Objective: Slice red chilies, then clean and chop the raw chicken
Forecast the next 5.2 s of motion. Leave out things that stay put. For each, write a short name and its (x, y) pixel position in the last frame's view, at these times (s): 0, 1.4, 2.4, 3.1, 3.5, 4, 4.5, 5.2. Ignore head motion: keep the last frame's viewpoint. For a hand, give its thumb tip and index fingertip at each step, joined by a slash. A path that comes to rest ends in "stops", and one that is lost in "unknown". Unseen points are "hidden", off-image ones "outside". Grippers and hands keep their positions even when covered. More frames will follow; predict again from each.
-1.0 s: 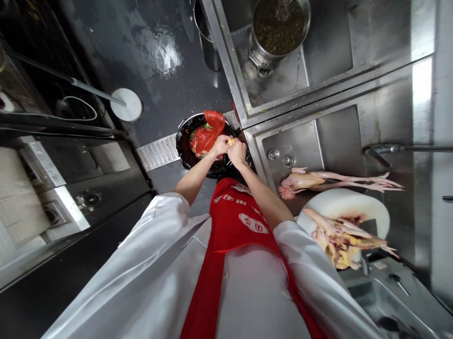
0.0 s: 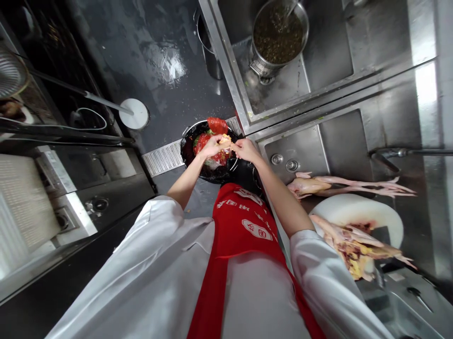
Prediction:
chicken gizzard with yellow fat: (225, 142) (222, 135) (217, 139) (214, 139) (218, 144) (218, 145) (217, 148) (214, 143)
left hand: (232, 142)/(228, 144) (222, 154)/(221, 155) (222, 143)/(222, 139) (218, 140)/(218, 139) (222, 149)/(220, 146) (222, 150)/(218, 151) (220, 150)/(217, 150) (215, 144)/(213, 148)
right hand: (231, 145)/(234, 151) (220, 134)/(220, 133) (219, 143)/(218, 141) (224, 137)/(226, 137) (217, 143)/(212, 139) (218, 140)/(215, 143) (215, 144)/(215, 145) (214, 144)/(211, 143)

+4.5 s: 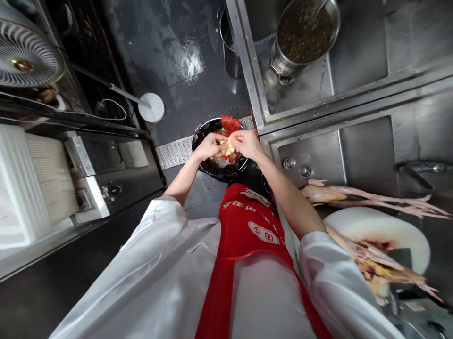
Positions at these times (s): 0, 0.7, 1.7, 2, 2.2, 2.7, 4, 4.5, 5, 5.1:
chicken gizzard with yellow fat: (229, 145) (226, 140) (220, 134) (224, 137) (225, 136) (226, 140) (229, 138) (215, 125) (224, 137) (225, 137)
left hand: (232, 148)/(228, 148) (228, 141)/(226, 145) (219, 130)/(219, 133) unknown

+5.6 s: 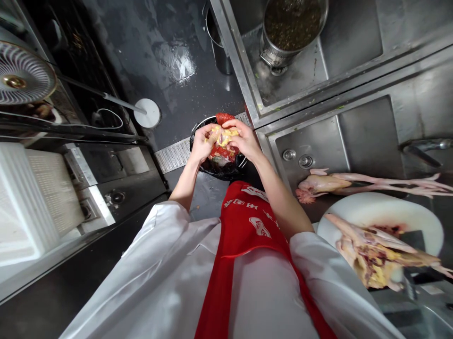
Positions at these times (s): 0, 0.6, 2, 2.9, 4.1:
chicken gizzard with yellow fat: (222, 137) (223, 137) (201, 115) (223, 129) (216, 124)
left hand: (222, 129)/(221, 132) (224, 124)/(221, 131) (202, 103)/(202, 110) (226, 117)/(222, 122) (220, 115)/(218, 122)
right hand: (225, 130)/(224, 130) (235, 124)/(232, 136) (232, 127)/(229, 136) (230, 121)/(227, 131) (235, 145)/(241, 157)

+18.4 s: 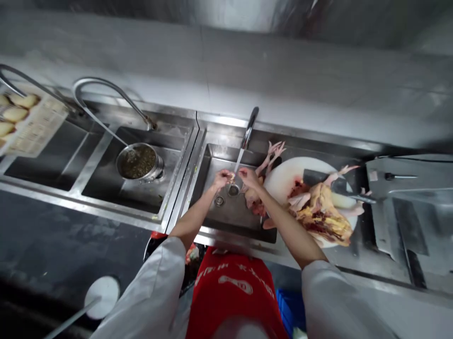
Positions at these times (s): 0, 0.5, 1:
chicken gizzard with yellow fat: (230, 177) (238, 163) (240, 156)
left hand: (233, 177)/(231, 175) (239, 159)/(239, 158) (244, 158)/(244, 154)
right hand: (233, 174)/(235, 177) (239, 159)/(240, 167) (242, 157)/(241, 156)

